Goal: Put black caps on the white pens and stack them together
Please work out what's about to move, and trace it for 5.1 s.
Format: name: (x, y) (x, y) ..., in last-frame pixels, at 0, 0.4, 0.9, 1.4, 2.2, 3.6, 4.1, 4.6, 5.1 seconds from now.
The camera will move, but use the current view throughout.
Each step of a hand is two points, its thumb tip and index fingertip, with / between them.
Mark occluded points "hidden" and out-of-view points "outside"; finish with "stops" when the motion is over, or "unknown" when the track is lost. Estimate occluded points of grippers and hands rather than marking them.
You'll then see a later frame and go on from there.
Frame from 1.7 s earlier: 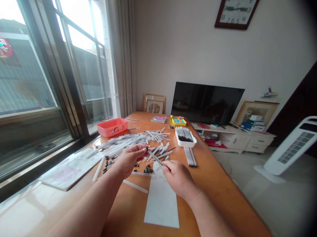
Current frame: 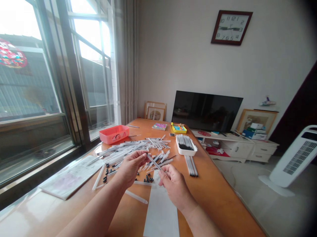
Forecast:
white pen: (156, 165) (156, 163) (153, 163) (151, 165) (152, 166) (153, 165) (154, 166) (173, 165) (174, 165)
left hand: (147, 155)/(148, 154) (151, 156)/(150, 152) (145, 151)/(147, 153) (144, 151)/(145, 151) (147, 153)/(147, 154) (148, 153)/(155, 157) (149, 154)/(157, 156) (131, 148)/(130, 150) (140, 166)/(141, 167)
right hand: (161, 170)/(160, 175) (164, 168)/(162, 176) (162, 168)/(158, 175) (159, 169)/(155, 180) (155, 172)/(154, 178) (158, 170)/(152, 179) (158, 173)/(155, 177) (171, 164)/(172, 170) (173, 163)/(173, 169)

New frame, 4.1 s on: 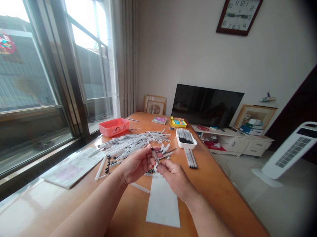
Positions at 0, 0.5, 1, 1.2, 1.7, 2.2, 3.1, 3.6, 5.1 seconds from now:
white pen: (157, 158) (174, 157) (178, 157) (178, 156) (180, 156) (177, 153) (177, 154) (176, 155) (201, 155)
left hand: (152, 146)/(159, 148) (132, 141)/(132, 142) (141, 158)/(142, 159) (142, 157)/(142, 158) (145, 154)/(147, 150) (154, 152)/(153, 152) (161, 158)/(161, 161) (161, 157)/(159, 160) (153, 149)/(150, 150)
right hand: (160, 164)/(157, 168) (173, 156)/(173, 162) (174, 155)/(174, 161) (174, 155)/(174, 161) (176, 154)/(176, 159) (177, 153)/(177, 153) (176, 153)/(175, 154) (174, 154)/(172, 154) (202, 161)/(201, 165)

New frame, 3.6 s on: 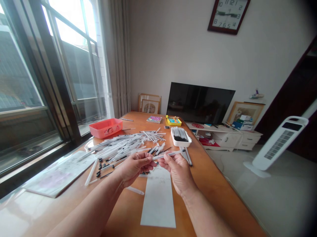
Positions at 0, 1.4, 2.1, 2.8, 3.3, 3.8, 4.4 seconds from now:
white pen: (166, 155) (195, 153) (189, 155) stops
white pen: hidden hidden hidden hidden hidden (145, 152) (154, 159)
left hand: (154, 158)/(153, 160) (145, 150)/(143, 151) (142, 149)/(140, 149) (119, 154)/(120, 153) (119, 159)/(120, 159) (140, 159)/(140, 160) (126, 162)/(127, 162)
right hand: (167, 154)/(166, 154) (196, 158)/(196, 162) (194, 159)/(191, 159) (192, 155)/(191, 155) (185, 155)/(183, 154) (171, 157)/(168, 151) (166, 163)/(163, 165)

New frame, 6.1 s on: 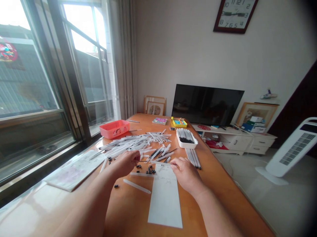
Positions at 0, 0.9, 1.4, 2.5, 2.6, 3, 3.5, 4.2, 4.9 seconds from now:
white pen: (161, 163) (155, 165) (157, 163) (162, 156) (162, 156) (159, 159) (158, 160) (159, 158) (159, 156)
left hand: (134, 162)/(137, 163) (151, 151)/(155, 152) (135, 137)/(148, 136) (152, 166)/(152, 167) (152, 165)/(152, 167) (149, 149)/(149, 149) (150, 149)/(150, 149) (150, 150)/(150, 150) (150, 149)/(150, 147)
right hand: (174, 166)/(171, 167) (167, 169)/(164, 171) (164, 171)/(161, 172) (166, 168)/(164, 168) (166, 168)/(164, 168) (165, 171)/(163, 172) (165, 171)/(163, 173) (166, 167)/(166, 167) (166, 162)/(167, 163)

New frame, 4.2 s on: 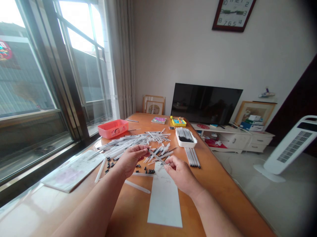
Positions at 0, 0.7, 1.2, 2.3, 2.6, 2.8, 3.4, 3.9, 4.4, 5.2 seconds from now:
white pen: (158, 158) (158, 156) (157, 156) (159, 156) (160, 156) (159, 157) (158, 157) (157, 159) (170, 154) (176, 154)
left hand: (149, 149)/(149, 149) (149, 148)/(148, 146) (146, 145)/(146, 152) (149, 147)/(149, 152) (149, 147)/(152, 146) (149, 147)/(150, 150) (148, 147)/(151, 147) (150, 148)/(153, 148) (139, 157)/(139, 157) (150, 153)/(149, 152)
right hand: (166, 166)/(165, 166) (165, 161)/(167, 162) (167, 157)/(165, 166) (170, 156)/(167, 169) (170, 156)/(167, 169) (169, 156)/(166, 167) (168, 159)/(165, 170) (160, 167)/(159, 171) (171, 157)/(171, 163) (173, 154)/(174, 157)

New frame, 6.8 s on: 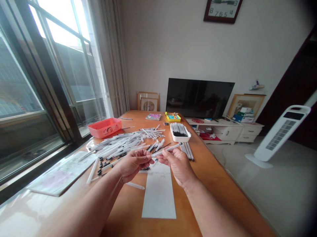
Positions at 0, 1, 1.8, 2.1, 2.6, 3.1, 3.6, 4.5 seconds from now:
white pen: (166, 150) (166, 147) (185, 144) (160, 157) (154, 156) (169, 150) (177, 149) (176, 149)
black pen cap: (151, 157) (152, 155) (185, 159) (174, 163) (151, 170) hidden hidden hidden
left hand: (153, 156)/(151, 158) (153, 153)/(153, 156) (153, 153)/(151, 156) (156, 154)/(155, 158) (157, 159)/(152, 154) (152, 152)/(148, 151) (146, 148)/(143, 149) (144, 148)/(142, 150)
right hand: (164, 149)/(164, 150) (162, 150)/(159, 152) (182, 148)/(180, 149) (168, 159)/(160, 155) (155, 162)/(159, 164) (172, 158)/(172, 156) (178, 154)/(179, 155) (176, 154)/(183, 148)

